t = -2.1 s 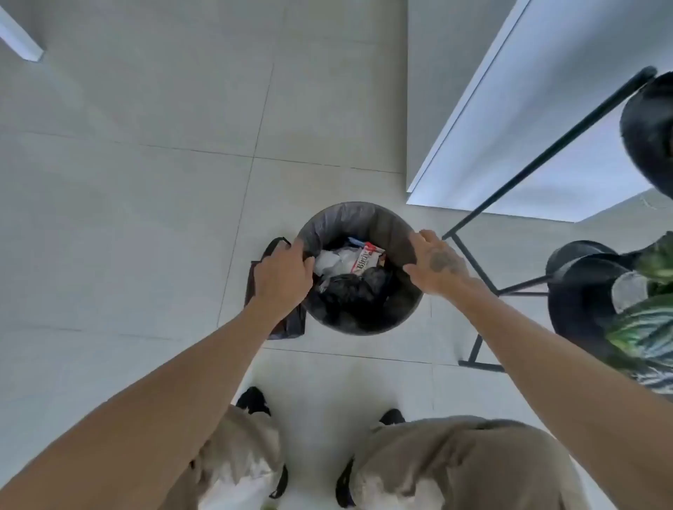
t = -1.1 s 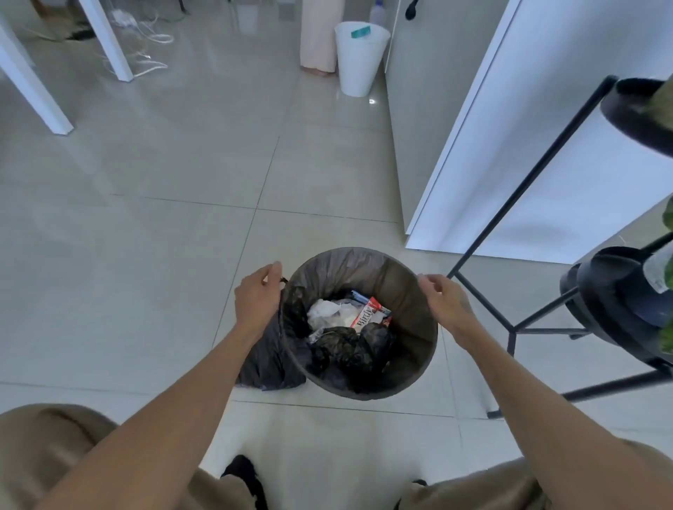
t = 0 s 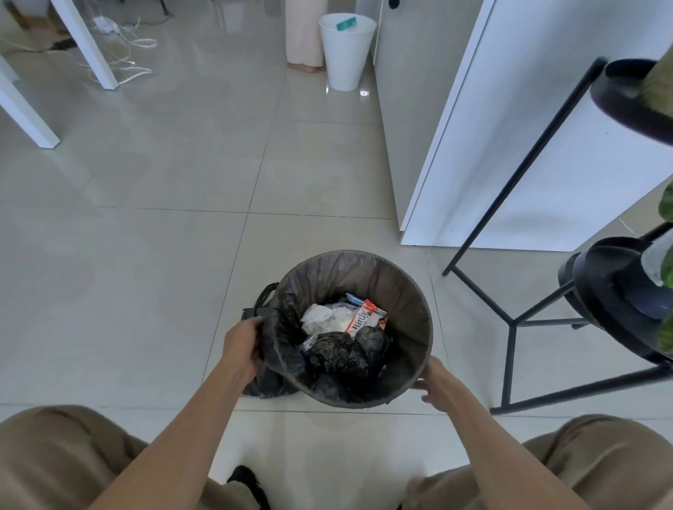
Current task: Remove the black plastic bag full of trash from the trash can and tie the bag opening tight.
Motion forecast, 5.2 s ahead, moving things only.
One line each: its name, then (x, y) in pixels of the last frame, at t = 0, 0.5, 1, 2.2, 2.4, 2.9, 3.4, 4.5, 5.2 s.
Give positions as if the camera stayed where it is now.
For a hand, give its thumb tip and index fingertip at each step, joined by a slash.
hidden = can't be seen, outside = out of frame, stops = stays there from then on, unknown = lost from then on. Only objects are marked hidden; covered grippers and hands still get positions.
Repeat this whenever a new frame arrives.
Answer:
black bag full of trash: (347, 331) (341, 340) (331, 345) (340, 362) (344, 362) (346, 357) (344, 362) stops
left hand: (266, 319)/(273, 324) (273, 329)/(269, 331) (267, 354)/(259, 348) (284, 226)/(282, 234) (318, 226)/(324, 208) (337, 234)/(361, 195) (352, 245)/(357, 204) (358, 296)/(358, 267) (351, 300)/(335, 304)
right hand: (409, 357)/(398, 369) (435, 317)/(439, 348) (403, 315)/(404, 310) (429, 256)/(425, 241) (419, 231)/(417, 198) (397, 241)/(397, 221) (390, 254)/(389, 251) (372, 267)/(370, 293) (379, 292)/(375, 285)

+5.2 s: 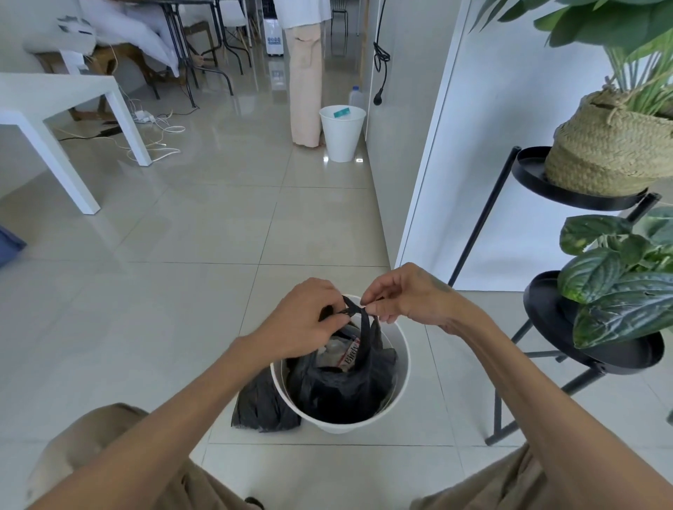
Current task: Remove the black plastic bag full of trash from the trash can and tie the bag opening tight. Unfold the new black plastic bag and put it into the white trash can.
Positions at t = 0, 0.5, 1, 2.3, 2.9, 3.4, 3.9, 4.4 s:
black bag full of trash: (342, 370) (341, 353) (344, 349) (492, 440) (452, 444) (435, 439) stops
new black plastic bag: (262, 401) (262, 401) (262, 401) (262, 401) (262, 401) (262, 401) (262, 401) (267, 379)
left hand: (347, 315)/(335, 320) (314, 265)/(324, 271) (266, 268)/(263, 282) (468, 412)/(465, 382) (427, 432)/(433, 423) (416, 387)/(421, 382) (276, 324)/(282, 327) (263, 397)/(251, 398)
right hand: (366, 309)/(364, 305) (385, 265)/(368, 274) (425, 268)/(427, 282) (534, 419)/(543, 416) (488, 454)/(483, 431) (449, 388)/(446, 373) (395, 343)/(395, 329) (394, 346)/(392, 331)

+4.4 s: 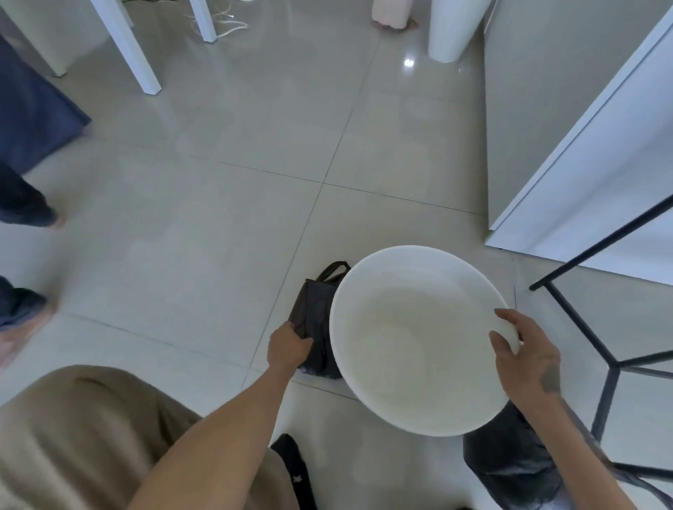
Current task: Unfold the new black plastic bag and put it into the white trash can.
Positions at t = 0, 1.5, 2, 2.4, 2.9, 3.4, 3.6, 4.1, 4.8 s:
white round trash can: (423, 340) (463, 444) stops
new black plastic bag: (319, 324) (426, 241) (479, 320) (510, 324) (511, 316) (492, 337) (473, 333) (446, 327) (431, 337)
left hand: (311, 341)/(298, 337) (375, 274)/(369, 196) (436, 318)/(395, 241) (443, 264)/(429, 267) (416, 363)/(392, 347) (451, 297)/(467, 278) (391, 281)/(413, 265) (378, 318)/(365, 297) (404, 297)/(419, 282)
right hand: (496, 337)/(498, 315) (515, 250)/(451, 257) (492, 306)/(496, 284) (491, 308)/(504, 284) (516, 284)/(533, 256) (506, 286)/(473, 269) (533, 285)/(503, 273) (541, 288)/(529, 288) (515, 315)/(515, 317)

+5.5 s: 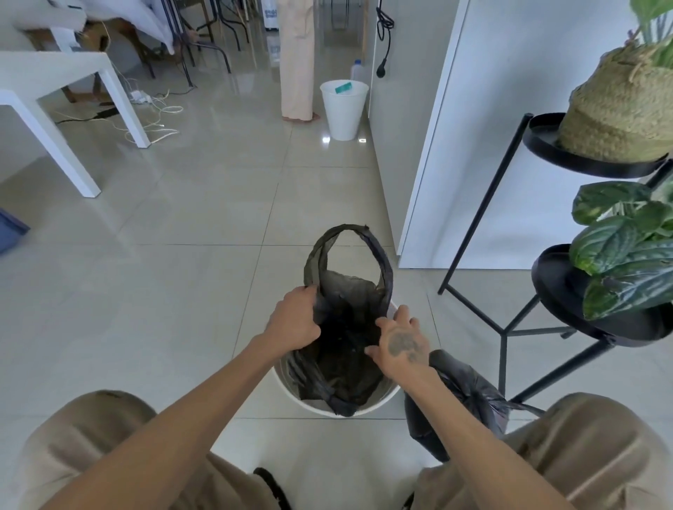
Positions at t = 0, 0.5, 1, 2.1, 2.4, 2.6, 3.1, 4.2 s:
new black plastic bag: (344, 331) (339, 328) (333, 343) (340, 344) (340, 337) (339, 328) stops
left hand: (312, 327)/(316, 304) (256, 341)/(267, 304) (296, 325)/(285, 304) (298, 327)/(326, 325) (279, 320)/(288, 302) (275, 333)/(298, 293) (273, 338)/(293, 304) (316, 301)/(308, 286)
right hand: (366, 345)/(377, 323) (425, 329)/(430, 303) (421, 317)/(406, 272) (338, 361)/(348, 356) (381, 367)/(391, 356) (393, 346)/(387, 337) (412, 321)/(400, 296) (366, 338)/(380, 288)

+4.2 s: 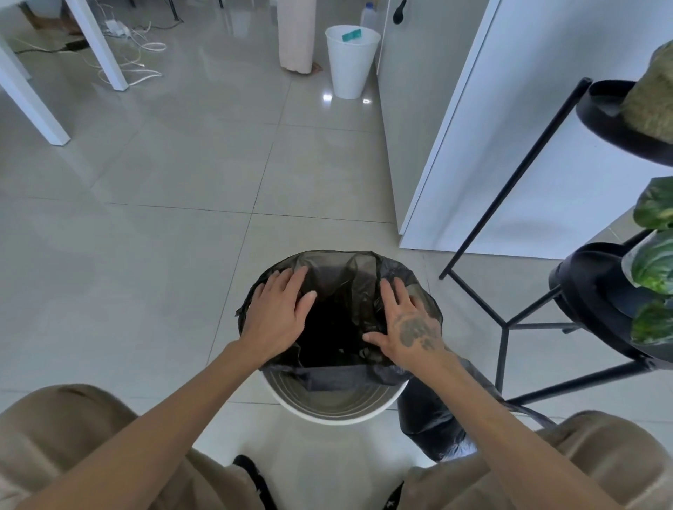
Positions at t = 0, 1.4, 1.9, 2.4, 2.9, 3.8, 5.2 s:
new black plastic bag: (339, 321) (343, 318) (342, 322) (343, 319) (342, 319) (335, 341) (333, 344)
left hand: (310, 291)/(301, 271) (319, 331)/(299, 278) (325, 328)/(310, 274) (326, 278)/(314, 259) (295, 289)/(288, 269) (269, 370)/(264, 361) (280, 421)/(270, 406)
right hand: (365, 334)/(384, 279) (437, 313)/(439, 286) (428, 299)/(447, 248) (374, 295)/(379, 269) (394, 282)/(377, 297) (402, 374)/(402, 365) (375, 434)/(372, 409)

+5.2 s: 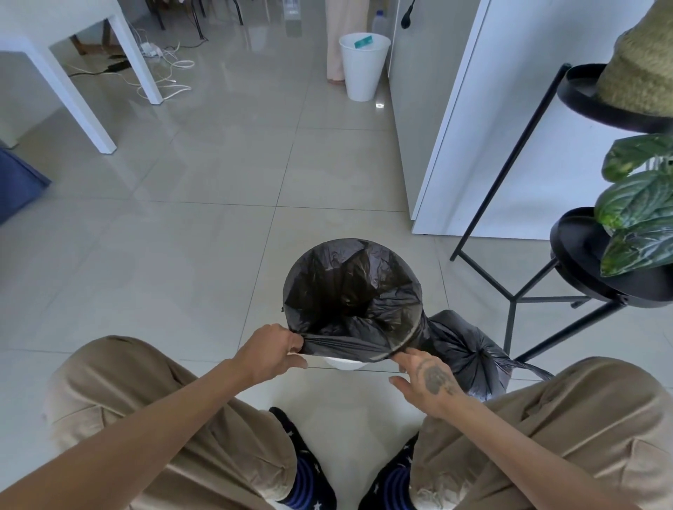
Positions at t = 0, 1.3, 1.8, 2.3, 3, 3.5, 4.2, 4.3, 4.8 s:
white round trash can: (352, 303) (352, 303) (352, 303) (350, 293) (347, 294) (347, 293) (344, 295) (340, 296) (332, 293)
new black plastic bag: (352, 301) (351, 295) (352, 294) (350, 293) (347, 293) (347, 292) (345, 294) (340, 295) (332, 293)
left hand: (309, 360)/(300, 351) (307, 347)/(300, 349) (266, 262)/(274, 268) (256, 271)/(282, 277) (256, 280)/(285, 289) (261, 292)/(286, 289) (243, 293)/(271, 296) (243, 299)/(270, 300) (241, 291)/(272, 290)
right hand: (390, 373)/(387, 356) (389, 372)/(383, 347) (417, 305)/(425, 290) (407, 291)/(422, 288) (418, 298)/(397, 313) (401, 281)/(420, 280) (376, 312)/(394, 303) (373, 315)/(384, 309) (376, 260)/(393, 254)

